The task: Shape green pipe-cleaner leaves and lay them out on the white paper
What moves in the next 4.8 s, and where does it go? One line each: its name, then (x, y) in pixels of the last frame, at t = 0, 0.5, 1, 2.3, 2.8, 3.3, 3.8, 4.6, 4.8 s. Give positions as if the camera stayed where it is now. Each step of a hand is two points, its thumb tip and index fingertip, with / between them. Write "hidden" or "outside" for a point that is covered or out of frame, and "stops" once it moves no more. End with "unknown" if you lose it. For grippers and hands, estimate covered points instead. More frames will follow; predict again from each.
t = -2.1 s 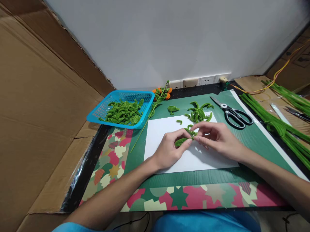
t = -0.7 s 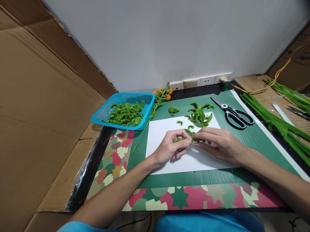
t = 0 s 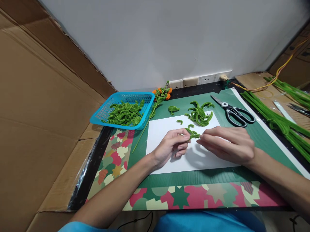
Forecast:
green pipe-cleaner leaf: (190, 137) (182, 140) (192, 137) (183, 143) (183, 143) (185, 144) (182, 144) (185, 139) (179, 148)
left hand: (192, 137)/(187, 141) (198, 141)/(193, 144) (190, 144)/(193, 148) (192, 140)/(194, 141) (196, 141)/(199, 146) (193, 141)/(194, 142) (196, 142)/(198, 145) (198, 141)/(195, 149) (191, 143)/(194, 148)
right hand: (203, 141)/(199, 142) (200, 136)/(198, 140) (193, 136)/(195, 143) (195, 135)/(196, 140) (195, 135)/(199, 143) (192, 139)/(197, 143) (196, 138)/(197, 143) (200, 139)/(194, 143) (195, 139)/(194, 144)

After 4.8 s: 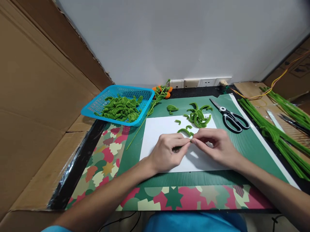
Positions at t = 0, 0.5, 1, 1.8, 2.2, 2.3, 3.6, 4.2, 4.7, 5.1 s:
green pipe-cleaner leaf: (177, 149) hidden hidden hidden (181, 138) (190, 137) (191, 137) (192, 137) (192, 138) (193, 140)
left hand: (189, 144)/(191, 149) (193, 139)/(193, 145) (186, 144)/(193, 143) (186, 147)/(191, 147) (191, 136)/(192, 143) (190, 135)/(191, 144) (196, 142)/(196, 146) (194, 138)/(196, 144) (194, 139)/(196, 141) (194, 140)/(196, 146)
right hand: (193, 140)/(192, 146) (196, 138)/(192, 141) (190, 138)/(191, 146) (188, 138)/(195, 151) (200, 133)/(198, 137) (200, 134)/(198, 137) (193, 130)/(190, 134) (197, 133)/(188, 125) (198, 134)/(190, 128) (198, 135)/(192, 133)

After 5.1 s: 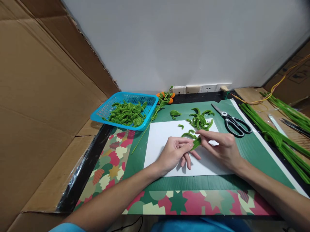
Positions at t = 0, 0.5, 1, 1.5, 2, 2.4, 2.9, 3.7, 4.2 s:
left hand: (197, 143)/(199, 149) (197, 143)/(194, 149) (196, 142)/(191, 152) (196, 142)/(190, 154) (196, 143)/(190, 154) (197, 144)/(189, 153) (200, 147)/(192, 151) (199, 146)/(193, 149) (198, 147)/(191, 153)
right hand: (202, 139)/(195, 136) (201, 137)/(198, 132) (194, 140)/(192, 138) (196, 140)/(193, 135) (199, 141)/(192, 137) (201, 141)/(193, 133) (200, 136)/(196, 133) (199, 141)/(196, 139) (200, 142)/(193, 140)

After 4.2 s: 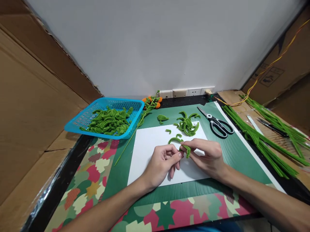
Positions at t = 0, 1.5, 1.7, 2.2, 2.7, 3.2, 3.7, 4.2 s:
green pipe-cleaner leaf: (187, 150) (182, 152) (183, 153) (179, 144) (177, 140) (179, 142) (178, 142) (172, 141)
left hand: (185, 154)/(179, 162) (184, 151)/(181, 155) (186, 155)/(182, 156) (182, 152)/(178, 151) (180, 147)/(177, 149) (179, 147)/(177, 149) (177, 144)/(175, 146) (180, 147)/(177, 147)
right hand: (186, 149)/(180, 148) (187, 150)/(177, 146) (188, 150)/(179, 147) (184, 143)/(178, 131) (178, 146)/(178, 149) (177, 148)/(182, 151) (178, 145)/(181, 150) (179, 141)/(175, 139)

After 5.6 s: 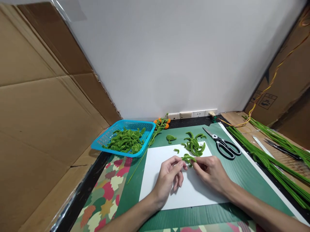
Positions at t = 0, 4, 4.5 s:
green pipe-cleaner leaf: (188, 159) (195, 141) (195, 139)
right hand: (192, 161)/(194, 172) (200, 138)/(201, 154) (203, 135)/(199, 150)

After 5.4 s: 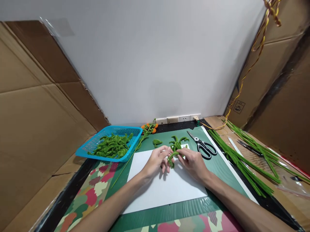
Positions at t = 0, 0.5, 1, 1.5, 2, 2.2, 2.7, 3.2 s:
green pipe-cleaner leaf: (172, 157) (172, 161) (175, 168) (171, 162) (171, 165) (181, 154) (189, 140) hidden
left hand: (172, 147)/(172, 153) (171, 162)/(171, 159) (178, 175)/(178, 178) (170, 158)/(169, 169) (168, 156)/(171, 164) (165, 155)/(170, 156) (163, 154)/(167, 157) (159, 152)/(163, 156)
right hand: (178, 153)/(175, 154) (178, 160)/(174, 158) (179, 162)/(175, 164) (178, 162)/(175, 162) (175, 168)/(175, 166) (183, 152)/(183, 155) (186, 146)/(188, 150) (178, 155)/(179, 160)

